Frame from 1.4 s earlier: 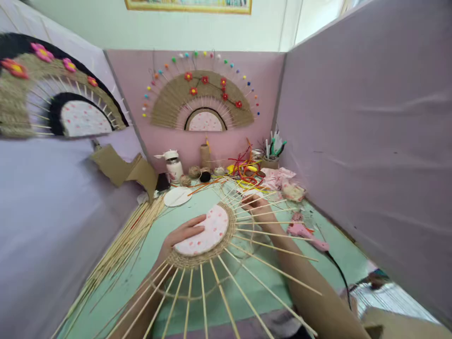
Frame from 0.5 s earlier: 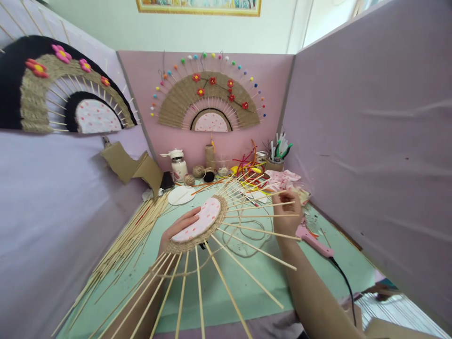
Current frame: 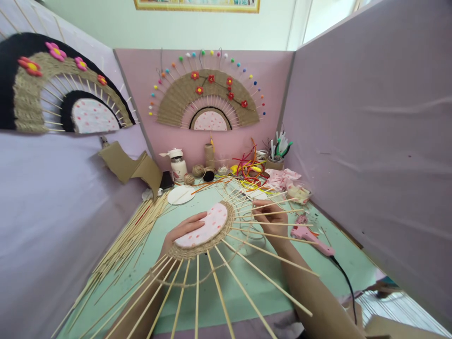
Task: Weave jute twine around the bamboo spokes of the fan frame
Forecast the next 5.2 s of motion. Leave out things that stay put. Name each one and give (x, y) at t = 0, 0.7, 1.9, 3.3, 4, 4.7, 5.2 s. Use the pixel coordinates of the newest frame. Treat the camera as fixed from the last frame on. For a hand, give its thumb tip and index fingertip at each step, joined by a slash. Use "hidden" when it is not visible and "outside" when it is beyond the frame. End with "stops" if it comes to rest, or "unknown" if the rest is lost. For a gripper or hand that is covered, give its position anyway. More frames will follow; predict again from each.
loose jute twine strand: (251, 221) (251, 224) (249, 231) (251, 228) stops
right hand: (253, 210)/(252, 203) (252, 211)/(252, 209) (252, 218)/(254, 217) (250, 207)/(253, 213) (252, 213)/(251, 205) (254, 214)/(251, 212) (253, 217)/(250, 215)

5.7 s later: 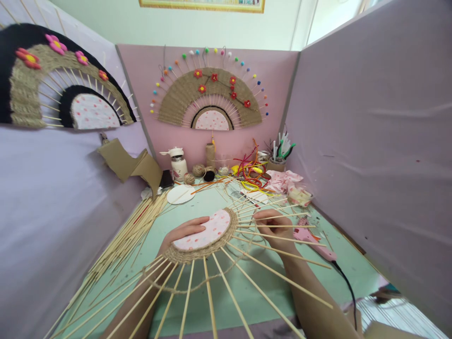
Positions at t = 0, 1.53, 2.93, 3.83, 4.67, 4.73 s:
bamboo fan frame with pink dotted center: (207, 239) (200, 230) (217, 237) (219, 241) stops
pink hot glue gun: (312, 241) (312, 241) (320, 223) (276, 218) stops
left hand: (195, 244)/(205, 230) (189, 233)/(194, 219) (203, 241)/(212, 231) (203, 241)/(216, 235) stops
right hand: (254, 220)/(252, 218) (262, 207)/(263, 207) (319, 226)/(304, 223) (282, 225)/(275, 232) stops

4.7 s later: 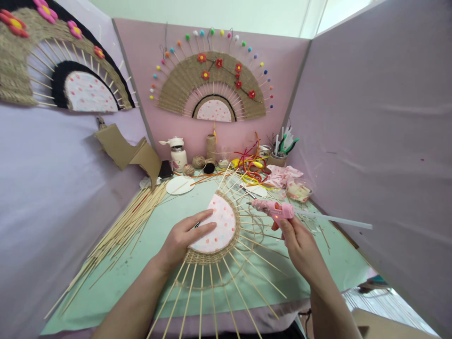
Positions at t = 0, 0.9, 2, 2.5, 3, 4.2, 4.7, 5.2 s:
bamboo fan frame with pink dotted center: (219, 231) (219, 231) (211, 225) (208, 231) (210, 234) (207, 228) (207, 228) (204, 225)
pink hot glue gun: (278, 210) (278, 210) (307, 226) (310, 232) stops
left hand: (204, 230)/(215, 225) (204, 231)/(216, 225) (202, 233)/(207, 215) (196, 220)/(203, 209) (200, 233)/(207, 221) (196, 229)/(204, 216) stops
right hand: (282, 218)/(276, 227) (282, 218)/(276, 226) (302, 225)/(309, 225) (265, 197)/(258, 195) (256, 198)/(257, 204) (261, 196)/(261, 196) (258, 208)/(263, 201) (255, 208)/(259, 198)

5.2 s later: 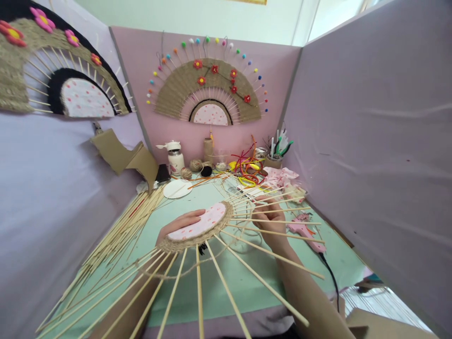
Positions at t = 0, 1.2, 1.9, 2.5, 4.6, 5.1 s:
bamboo fan frame with pink dotted center: (201, 229) (206, 235) (207, 228) (215, 232) (179, 207) (185, 220)
loose jute twine strand: (246, 223) (248, 226) (246, 228) (247, 234) (235, 227) (234, 226)
left hand: (191, 234)/(201, 219) (194, 239)/(204, 223) (196, 233)/(201, 218) (201, 234)/(205, 212) (204, 215)/(202, 218) (207, 229)/(206, 224)
right hand: (252, 210)/(256, 201) (253, 214)/(255, 212) (242, 209)/(244, 220) (231, 236)/(222, 227) (232, 220)/(234, 215) (231, 217)/(234, 217)

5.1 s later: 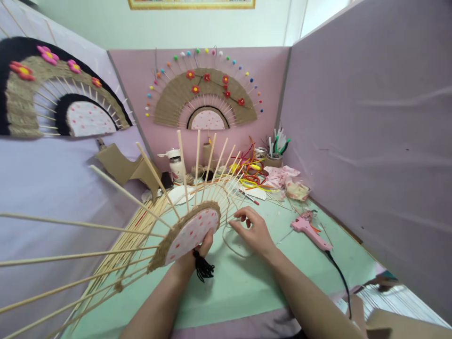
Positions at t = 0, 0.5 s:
left hand: (209, 233)/(209, 228) (207, 231)/(201, 234)
right hand: (232, 220)/(235, 220) (247, 211)/(249, 215)

